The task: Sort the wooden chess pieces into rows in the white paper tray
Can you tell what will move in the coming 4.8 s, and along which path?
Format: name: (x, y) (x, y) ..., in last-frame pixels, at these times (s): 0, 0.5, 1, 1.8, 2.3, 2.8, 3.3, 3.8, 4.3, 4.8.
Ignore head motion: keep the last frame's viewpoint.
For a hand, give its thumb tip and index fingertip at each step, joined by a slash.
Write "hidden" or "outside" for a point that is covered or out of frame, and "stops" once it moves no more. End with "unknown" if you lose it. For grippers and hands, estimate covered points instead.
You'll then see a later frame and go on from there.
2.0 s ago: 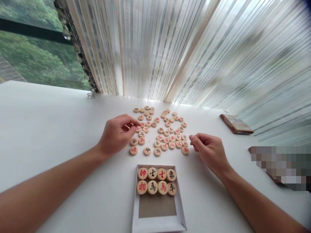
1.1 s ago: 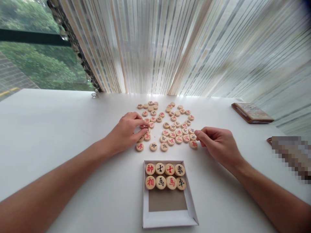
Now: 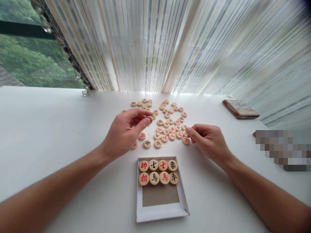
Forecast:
round wooden chess piece with black 車 character: (150, 120) (172, 145) (176, 147) (178, 149) (175, 146) (176, 145) (180, 153) (179, 152) (181, 152) (182, 153)
left hand: (152, 120)/(153, 116) (178, 146)/(172, 143) (179, 148)/(178, 144) (179, 150)/(185, 145) (178, 144)/(177, 139) (180, 154)/(179, 140) (179, 162)/(187, 153) (181, 160)/(186, 147) (181, 159)/(184, 147) (184, 164)/(189, 153)
right hand: (184, 128)/(193, 141) (172, 150)/(173, 154) (177, 148)/(175, 152) (174, 152)/(176, 149) (175, 153)/(175, 148) (175, 151)/(179, 154) (171, 161)/(180, 162) (181, 147)/(179, 160) (173, 166)/(179, 159) (176, 160)/(180, 161)

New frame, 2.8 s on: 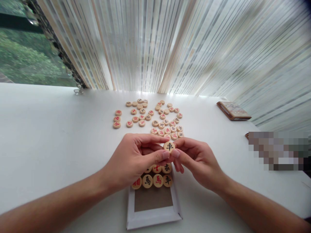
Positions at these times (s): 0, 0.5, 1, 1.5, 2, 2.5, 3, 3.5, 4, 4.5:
round wooden chess piece with black 車 character: (169, 148) (173, 156) (172, 155) (174, 155) (174, 157) (171, 155) (170, 151) (171, 151) (171, 152) (173, 151)
left hand: (173, 157)/(172, 142) (173, 165)/(180, 155) (174, 163)/(179, 150) (174, 162)/(177, 150) (177, 167)/(182, 155) (178, 157)/(180, 151) (171, 151)/(171, 145) (171, 155)/(170, 143) (171, 155)/(171, 145) (175, 156)/(177, 148)
right hand: (168, 154)/(172, 157) (164, 164)/(173, 165) (174, 150)/(173, 162) (166, 170)/(172, 161) (168, 164)/(173, 164) (170, 158)/(168, 161) (167, 162)/(169, 147) (171, 159)/(173, 146) (170, 159)/(170, 147) (173, 152)/(172, 161)

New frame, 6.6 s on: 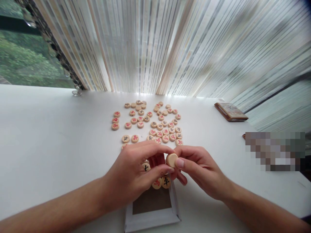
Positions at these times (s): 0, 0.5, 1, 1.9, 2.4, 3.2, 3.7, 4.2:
round wooden chess piece with black 車 character: (172, 161) (171, 157) (170, 153) (168, 155) (171, 162) (168, 180) (168, 183) (167, 183)
left hand: (172, 167)/(175, 157) (170, 160)/(174, 158) (170, 156)/(173, 149) (166, 157)/(169, 154) (163, 160)/(169, 166) (140, 137)/(147, 139) stops
right hand: (172, 160)/(174, 174) (169, 166)/(168, 163) (171, 159)/(171, 154) (169, 161)/(170, 151) (167, 169)/(165, 159) (172, 186)/(170, 179) (173, 188)/(169, 183) (172, 188)/(169, 185)

